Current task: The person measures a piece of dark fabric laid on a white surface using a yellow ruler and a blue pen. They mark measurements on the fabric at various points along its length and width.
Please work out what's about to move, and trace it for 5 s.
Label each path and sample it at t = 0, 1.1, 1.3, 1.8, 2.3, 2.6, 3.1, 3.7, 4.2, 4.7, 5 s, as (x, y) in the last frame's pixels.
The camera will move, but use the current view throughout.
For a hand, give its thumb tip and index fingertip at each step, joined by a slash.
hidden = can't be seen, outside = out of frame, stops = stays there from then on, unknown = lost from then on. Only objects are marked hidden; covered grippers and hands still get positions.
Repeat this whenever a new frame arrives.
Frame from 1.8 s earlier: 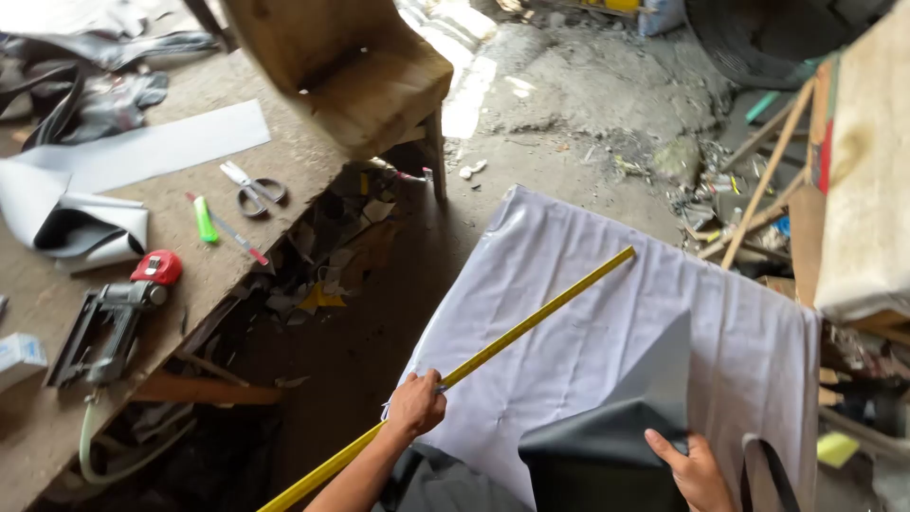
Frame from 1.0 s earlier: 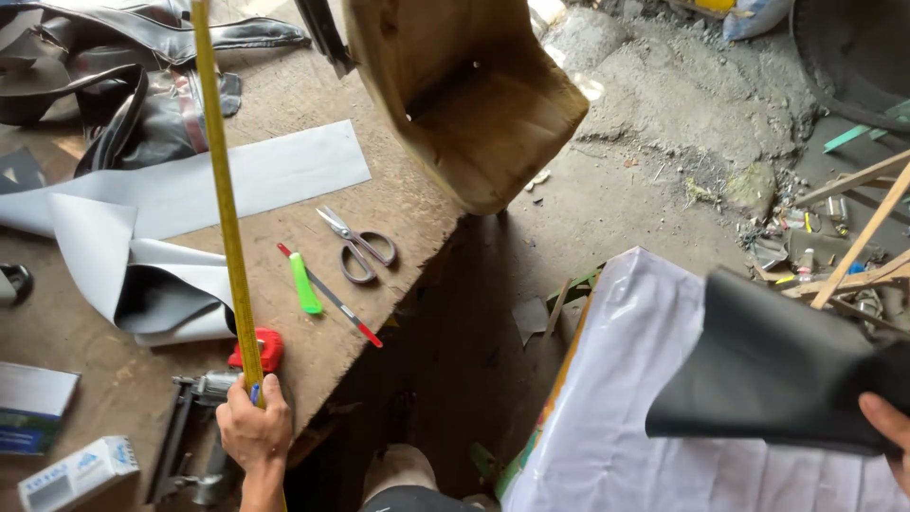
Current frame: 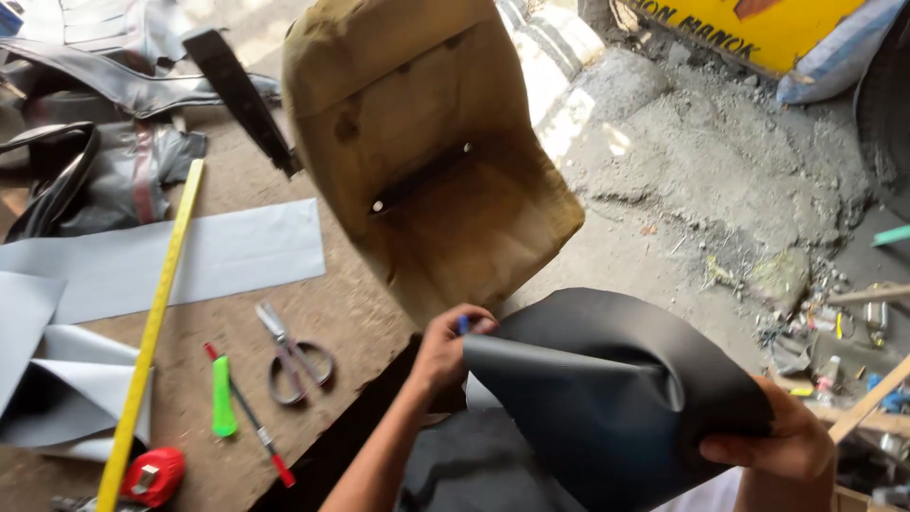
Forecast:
dark fabric piece with white backing: (619, 398) (456, 177) (484, 212) (469, 211) (503, 227) (507, 224) (507, 216) (511, 235) (508, 227) stops
blue pen: (464, 326) (362, 94) (379, 241) (455, 263) (481, 289) (430, 260) hidden hidden (386, 262) (480, 271) (464, 276)
left hand: (485, 327)/(486, 323) (341, 90)/(344, 33) (386, 233)/(374, 210) (466, 246)/(437, 250) (492, 278)/(480, 271) (435, 253)/(427, 253) (403, 221)/(398, 216) (387, 202)/(385, 209) (391, 209)/(394, 217) (488, 250)/(453, 272) (485, 253)/(466, 276)
right hand: (716, 458)/(725, 383) (492, 125)/(515, 96) (491, 189)/(492, 175) (473, 168)/(480, 152) (576, 237)/(559, 242) (594, 211)/(582, 219) (557, 212)/(567, 180) (580, 268)/(577, 266) (577, 261)/(566, 257) (577, 256)/(566, 247) (577, 256)/(570, 250)

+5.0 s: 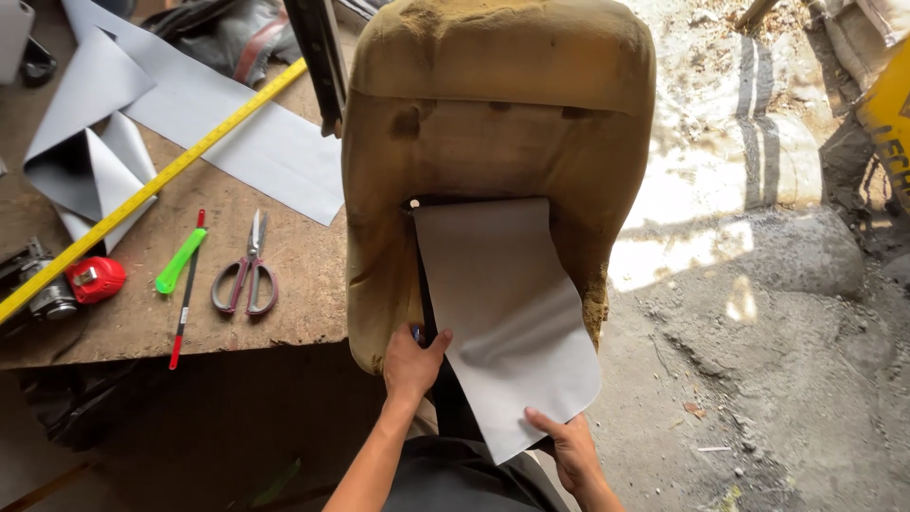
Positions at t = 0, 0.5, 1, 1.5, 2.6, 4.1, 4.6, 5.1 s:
dark fabric piece with white backing: (505, 324) (483, 340) (473, 309) (469, 299) (473, 298) (477, 301) (477, 299) (475, 292)
blue pen: (417, 334) (398, 354) (397, 354) (393, 361) (389, 365) (402, 275) (403, 292) (388, 327)
left hand: (450, 331)/(424, 333) (409, 347)/(406, 347) (410, 347)/(403, 347) (407, 349)/(404, 354) (405, 355)/(403, 358) (457, 267)/(479, 252) (463, 292)/(493, 281) (467, 328)/(490, 320)
right hand: (532, 408)/(540, 391) (512, 453)/(528, 425) (481, 314)/(492, 278) (425, 245)/(434, 219) (472, 243)/(492, 210) (518, 342)/(525, 307) stops

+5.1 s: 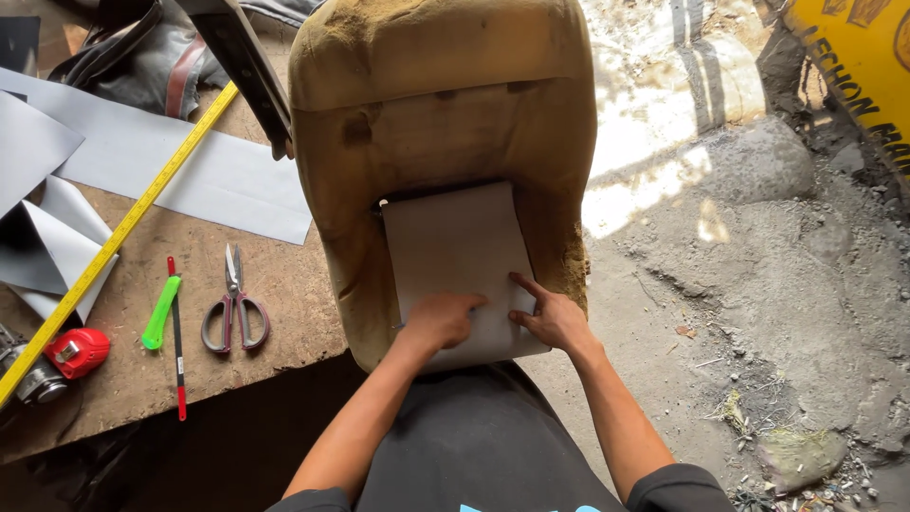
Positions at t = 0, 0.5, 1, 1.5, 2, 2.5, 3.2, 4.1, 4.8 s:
dark fabric piece with white backing: (461, 277) (462, 277) (466, 277) (464, 277) (466, 280) (464, 278) (466, 273) (558, 268) outside
blue pen: (385, 331) (379, 371) (385, 383) (402, 336) hidden hidden (368, 354) (337, 193) hidden
left hand: (461, 313)/(481, 300) (441, 345)/(462, 318) (440, 346)/(456, 317) (399, 337)/(402, 312) (389, 252)/(390, 268) (394, 244)/(388, 257) (440, 350)/(439, 337) (370, 202)/(355, 152) unknown
right hand: (509, 314)/(512, 277) (513, 313)/(523, 276) (521, 316)/(539, 280) (538, 326)/(550, 305) (533, 242)/(545, 241) (528, 230)/(541, 230) (523, 218)/(525, 218) (576, 362)/(576, 351) outside

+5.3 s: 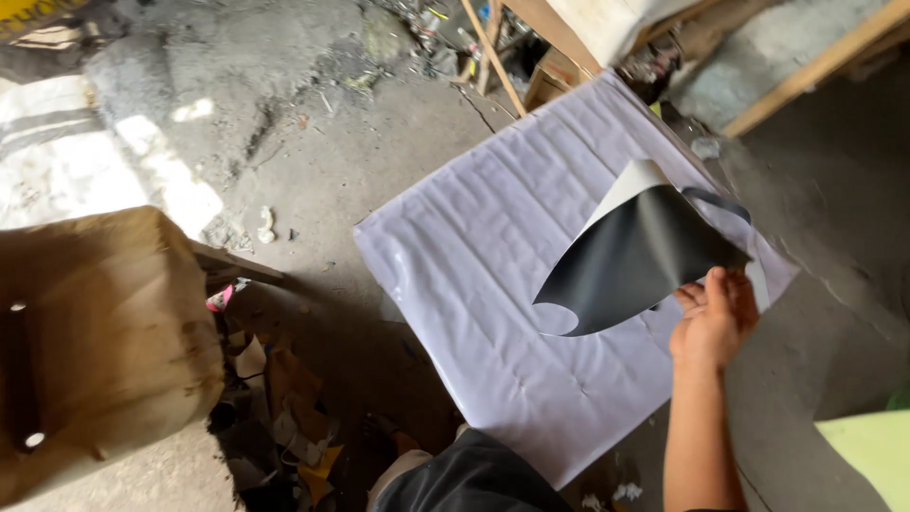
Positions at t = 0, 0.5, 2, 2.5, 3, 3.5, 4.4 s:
long yellow ruler: hidden hidden (583, 277) (411, 209) (484, 264) (491, 319) (661, 342)
dark fabric piece with white backing: (640, 256) (676, 292) (627, 327) (533, 271) (528, 266) (540, 262) (572, 267)
blue pen: hidden hidden hidden hidden (454, 307) (456, 373) (539, 412)
right hand: (713, 274)/(720, 280) (699, 343)/(708, 346) (677, 410)/(668, 415) (526, 322)/(524, 324) (538, 335)/(537, 345) (655, 315)/(658, 326) (763, 311)/(752, 309)

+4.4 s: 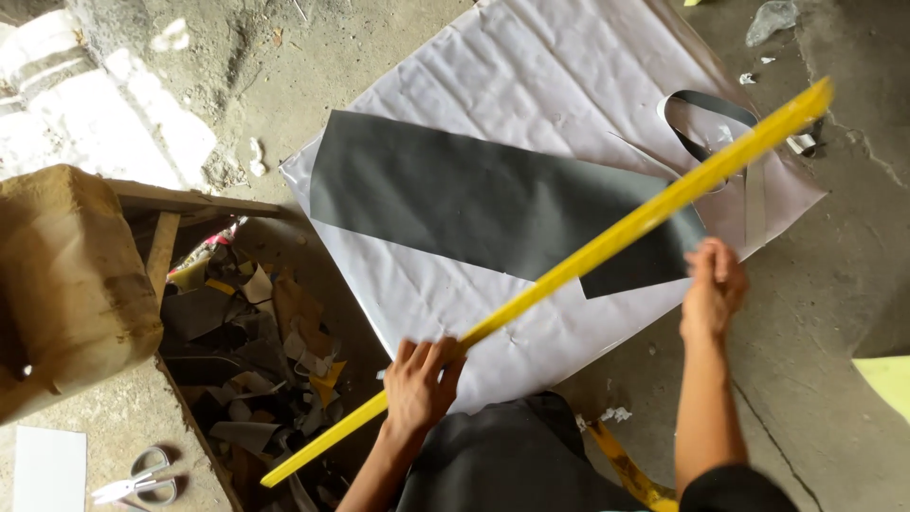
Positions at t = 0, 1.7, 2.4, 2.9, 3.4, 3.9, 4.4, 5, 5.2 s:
long yellow ruler: (519, 304) (675, 324) (723, 315) (760, 308) (694, 334) (681, 318) (681, 319) (679, 310) (687, 312)
blue pen: (384, 375) (436, 272) (473, 320) (441, 271) (445, 267) stops
left hand: (463, 352)/(456, 344) (450, 264)/(442, 247) (493, 331)/(493, 307) (462, 268)/(461, 264) (458, 267)/(455, 257) (461, 274)/(451, 263) stops
right hand: (708, 253)/(699, 249) (653, 331)/(667, 320) unknown

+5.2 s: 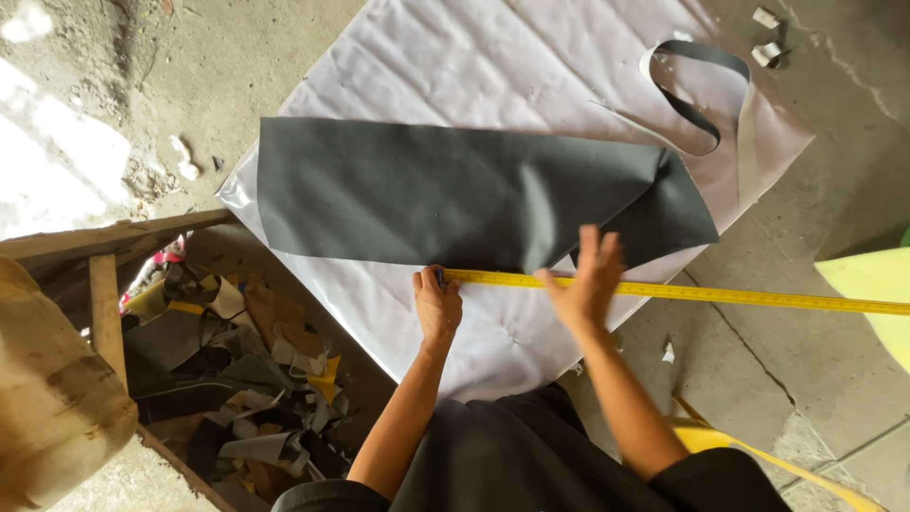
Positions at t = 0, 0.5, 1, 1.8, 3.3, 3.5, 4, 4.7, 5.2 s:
long yellow ruler: (690, 293) (680, 295) (695, 294) (599, 291) (677, 295) (681, 298) (682, 297) (674, 295) (669, 297)
blue pen: (438, 277) (436, 284) (381, 293) (421, 298) (395, 320) (397, 322) (411, 311) (427, 282) (422, 282)
left hand: (456, 281)/(440, 272) (445, 283)/(432, 270) (384, 275)/(397, 280) (431, 286)/(420, 275) (415, 326)/(395, 302) (415, 320)/(399, 304) (423, 299)/(417, 290) (440, 277)/(426, 263) (437, 277)/(422, 264)
right hand: (550, 274)/(597, 229) (506, 276)/(547, 225) (507, 278)/(533, 230) (505, 274)/(524, 230) (500, 273)/(520, 229) (498, 274)/(520, 232) stops

